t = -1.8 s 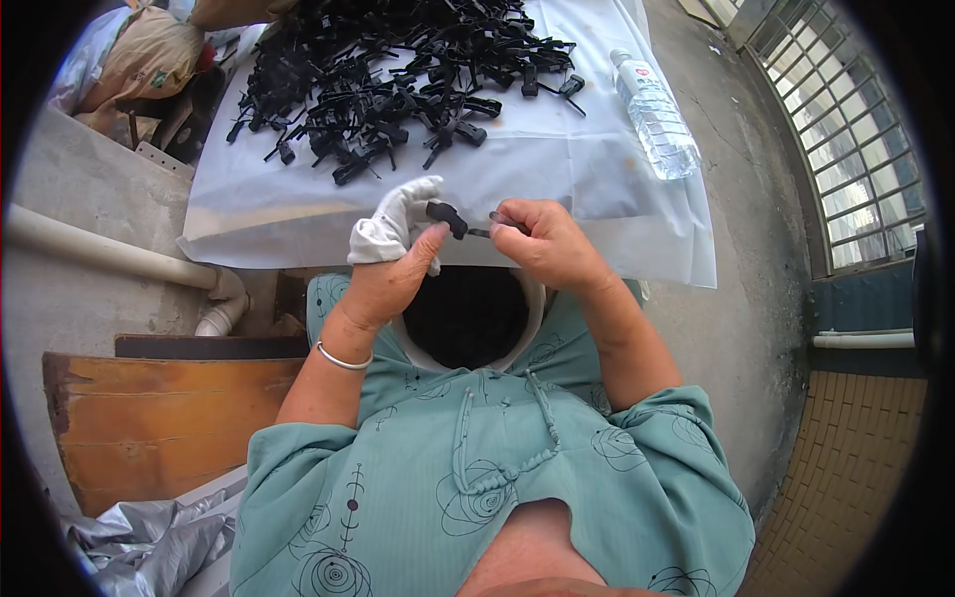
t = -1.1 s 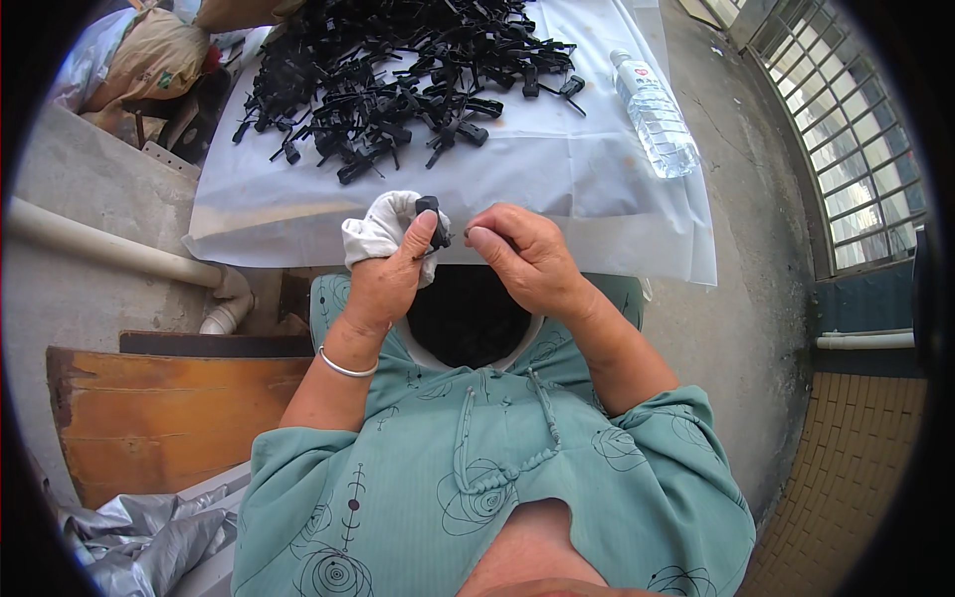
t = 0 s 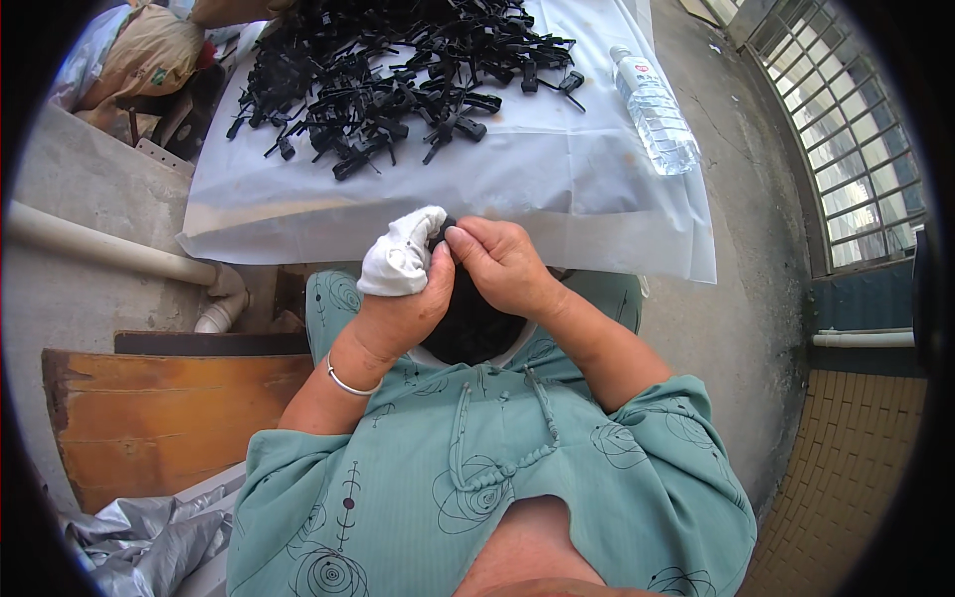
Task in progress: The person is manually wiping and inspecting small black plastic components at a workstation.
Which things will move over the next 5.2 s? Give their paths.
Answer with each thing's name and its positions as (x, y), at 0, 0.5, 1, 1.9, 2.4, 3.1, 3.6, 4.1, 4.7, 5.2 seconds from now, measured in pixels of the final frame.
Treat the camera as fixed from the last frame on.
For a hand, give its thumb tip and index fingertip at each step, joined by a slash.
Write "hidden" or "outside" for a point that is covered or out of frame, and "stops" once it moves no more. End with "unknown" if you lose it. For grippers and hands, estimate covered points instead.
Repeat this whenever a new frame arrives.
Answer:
black plastic clip with thin stems: hidden hidden hidden hidden (458, 199) (451, 208) (453, 213) (444, 209) (455, 219) hidden
black plastic clip with thin stems: hidden hidden hidden (496, 151) (496, 151) (496, 151) (496, 151) (496, 151) (496, 151) (474, 184)
black plastic clip with thin stems: hidden hidden hidden (453, 116) (453, 116) (453, 116) (453, 116) (453, 116) (453, 116) (453, 152)
black plastic clip with thin stems: hidden hidden hidden (515, 129) (553, 138) stops
left hand: (446, 247)/(442, 214) (438, 232)/(445, 205) (442, 244)/(452, 221) (451, 196)/(468, 192) (454, 191)/(457, 173) (456, 221)/(450, 186) (457, 229)/(453, 195) (443, 212)/(450, 183) (458, 230)/(463, 204) (448, 192)/(455, 161)
right hand: (448, 235)/(458, 250) (465, 244)/(468, 230) (452, 238)/(460, 249) (520, 152)/(532, 136) (466, 234)/(466, 203) (458, 203)/(462, 226) (459, 211)/(461, 234) (475, 228)/(475, 212) (464, 220)/(476, 234) (492, 191)/(488, 165)

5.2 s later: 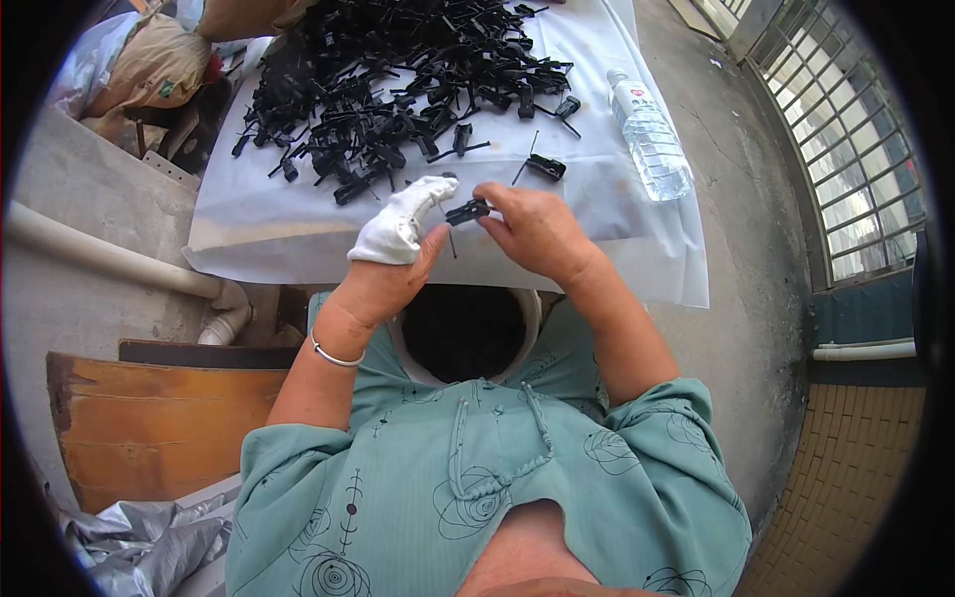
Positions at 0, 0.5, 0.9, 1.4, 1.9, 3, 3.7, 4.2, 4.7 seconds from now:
black plastic clip with thin stems: (467, 212) (461, 244) (449, 236) (417, 241) (431, 250) hidden hidden hidden hidden
black plastic clip with thin stems: (446, 181) (429, 207) (429, 207) (429, 207) (429, 207) (416, 246) (442, 242) (437, 250) (431, 240)
small thin metal trimming blade: hidden hidden hidden (464, 256) (470, 247) hidden hidden hidden (481, 246)
left hand: (441, 221)/(448, 190) (456, 244)/(464, 222) (451, 247)/(450, 216) (427, 251)/(419, 218) (441, 262)/(451, 238) (395, 234)/(410, 227) (446, 254)/(442, 227) (437, 260)/(437, 233) (438, 248)/(443, 221)
right hand: (486, 218)/(481, 192) (460, 225)/(474, 218) (457, 236)/(465, 254) (456, 260)/(458, 255) (449, 254)/(460, 251) (451, 247)/(437, 221) (448, 245)/(461, 259) (445, 247)/(447, 268) (465, 252)/(465, 237)

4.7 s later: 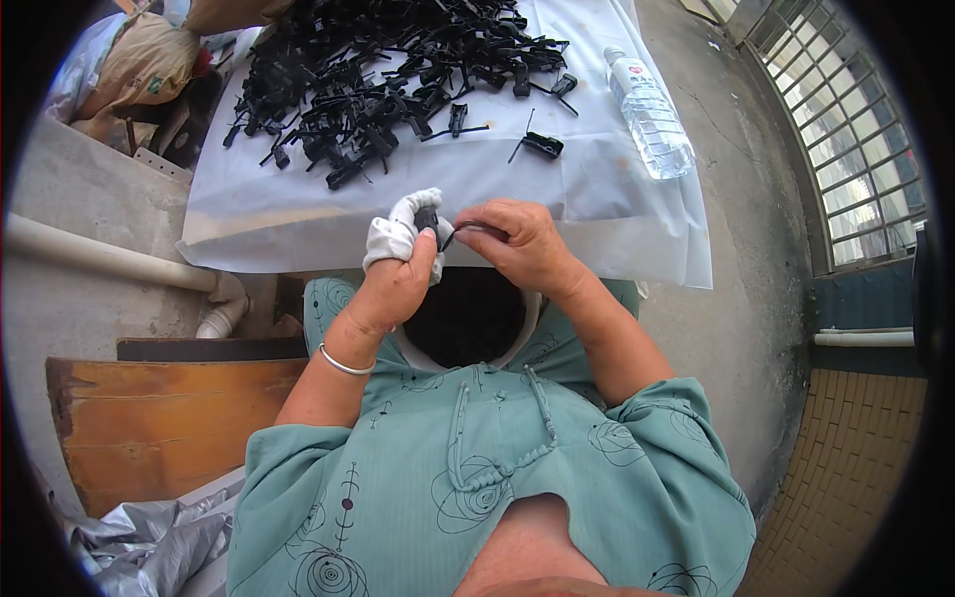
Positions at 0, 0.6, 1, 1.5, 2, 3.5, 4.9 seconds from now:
black plastic clip with thin stems: (427, 222) (441, 234) (454, 232) (472, 240) hidden hidden hidden
black plastic clip with thin stems: (543, 145) (543, 145) (543, 145) (543, 145) (475, 222) (438, 218) (428, 219)
small thin metal trimming blade: (479, 228) (475, 229) (482, 224) (492, 219) (501, 213) hidden hidden
left hand: (435, 231)/(439, 203) (449, 247)/(457, 223) (452, 244)/(461, 223) (472, 249)/(477, 217) (464, 230)/(474, 194) (441, 230)/(440, 202) (434, 235)/(443, 215)
right hand: (462, 234)/(462, 219) (455, 232)/(461, 240) (463, 232)/(473, 247) (496, 222)/(502, 225) (493, 235)/(493, 206) (443, 214)/(443, 237) (444, 221)/(448, 243)

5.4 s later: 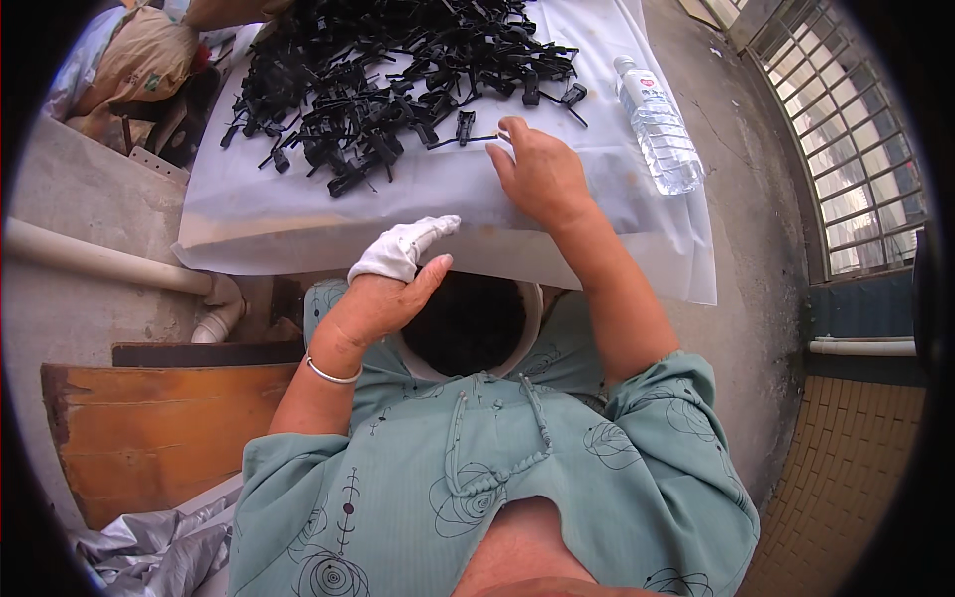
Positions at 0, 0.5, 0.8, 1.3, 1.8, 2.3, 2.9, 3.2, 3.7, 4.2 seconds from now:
black plastic clip with thin stems: (464, 125) (450, 210) (453, 223) (424, 218) (430, 235) (441, 254) hidden hidden hidden hidden
black plastic clip with thin stems: hidden hidden hidden hidden hidden hidden hidden (468, 163) (467, 185) (427, 217)
bunch of black plastic clips: hidden hidden hidden hidden hidden (390, 122) (438, 124) (466, 115) stops
small thin metal trimming blade: hidden hidden hidden hidden hidden hidden (489, 160) (552, 176) (508, 178) hidden
left hand: (446, 259)/(450, 223) (450, 220)/(448, 194) (449, 236)/(453, 207) (439, 229)/(430, 195) (433, 247)/(449, 223) (442, 258)/(444, 230) (418, 162)/(433, 125) (438, 165)/(456, 134) (455, 209)/(446, 177) (448, 218)/(422, 198)
right hand: (495, 148)/(504, 140) (467, 237)/(470, 232) (457, 221)/(467, 232) (456, 226)/(455, 233) (446, 237)/(452, 232) (450, 241)/(459, 255) (478, 159)/(487, 158) (541, 181)/(550, 180) (502, 180)/(510, 180) (452, 263)/(468, 256)

